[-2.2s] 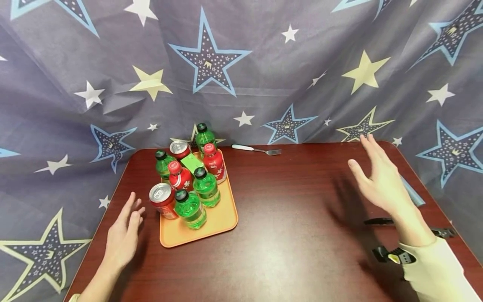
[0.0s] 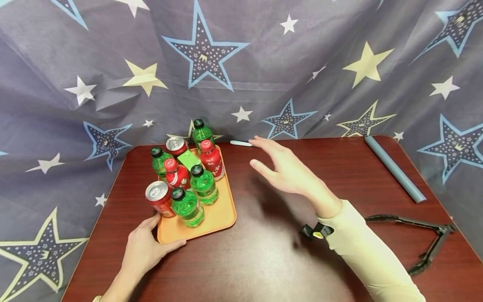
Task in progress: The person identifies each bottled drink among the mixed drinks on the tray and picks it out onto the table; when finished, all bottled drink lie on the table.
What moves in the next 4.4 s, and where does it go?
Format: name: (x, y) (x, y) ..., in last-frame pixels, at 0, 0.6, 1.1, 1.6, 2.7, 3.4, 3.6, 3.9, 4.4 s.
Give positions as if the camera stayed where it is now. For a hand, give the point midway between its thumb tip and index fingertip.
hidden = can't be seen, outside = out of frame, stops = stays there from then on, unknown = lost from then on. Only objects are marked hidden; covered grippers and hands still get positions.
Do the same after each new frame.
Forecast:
left hand: (171, 224) (169, 218) (170, 224) (171, 224) (173, 223) (172, 237) (171, 237) (171, 229) (171, 230)
right hand: (246, 153) (231, 163) (213, 170) (195, 174) (186, 172) (191, 173) (192, 174) (191, 175) (195, 168)

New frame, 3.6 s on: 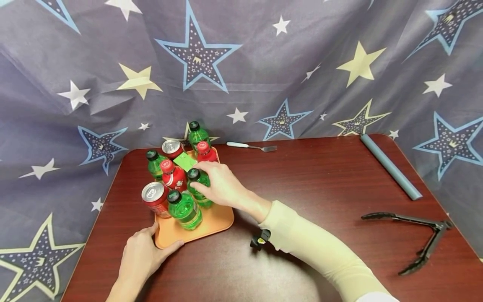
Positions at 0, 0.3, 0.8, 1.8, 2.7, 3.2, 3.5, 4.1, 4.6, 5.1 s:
green soda bottle with black cap: (200, 189) (200, 189) (205, 184) (234, 159) (274, 151) (289, 149) (297, 145) (312, 143) (323, 142) (331, 141)
right hand: (188, 176) (187, 177) (191, 170) (222, 145) (267, 134) (284, 130) (293, 126) (310, 123) (321, 123) (331, 121)

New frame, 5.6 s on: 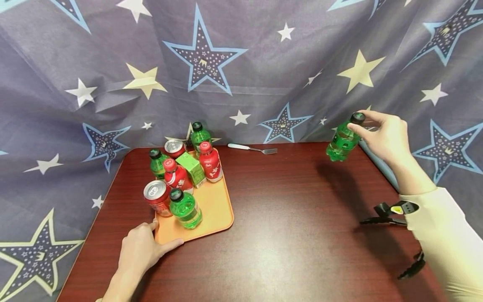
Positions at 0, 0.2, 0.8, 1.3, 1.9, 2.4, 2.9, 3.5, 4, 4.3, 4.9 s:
green soda bottle with black cap: (344, 139) (350, 138) (363, 138) (366, 139) (370, 142) (371, 146) (372, 149) (372, 151) stops
right hand: (348, 118) (354, 117) (367, 117) (371, 119) (375, 122) (377, 126) (376, 129) (376, 132) (377, 133) stops

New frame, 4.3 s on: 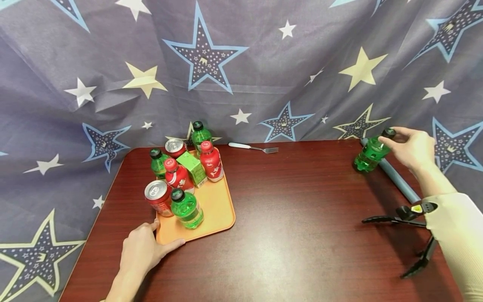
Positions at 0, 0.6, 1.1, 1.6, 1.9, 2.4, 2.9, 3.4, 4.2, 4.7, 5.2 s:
right hand: (378, 132) (380, 134) (381, 135) (380, 136) (381, 137) (380, 138) (377, 133) (365, 121) (327, 115) (314, 116) (295, 118)

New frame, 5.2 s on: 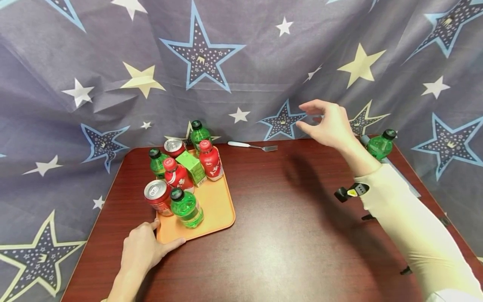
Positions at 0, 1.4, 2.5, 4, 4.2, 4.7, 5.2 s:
right hand: (293, 116) (250, 134) (212, 155) (203, 158) (203, 158) (202, 158) (208, 152)

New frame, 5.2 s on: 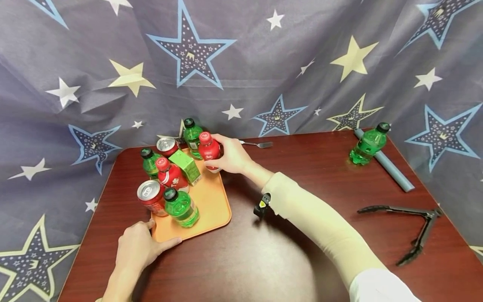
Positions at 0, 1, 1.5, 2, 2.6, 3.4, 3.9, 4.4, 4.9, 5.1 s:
red drink bottle with red cap: (210, 152) (226, 139) (238, 136) (246, 135) (254, 133) (267, 136) (273, 136) (281, 136) (288, 135) (291, 135)
right hand: (202, 150) (217, 138) (230, 135) (237, 134) (244, 133) (258, 135) (263, 135) (272, 135) (279, 133) (282, 133)

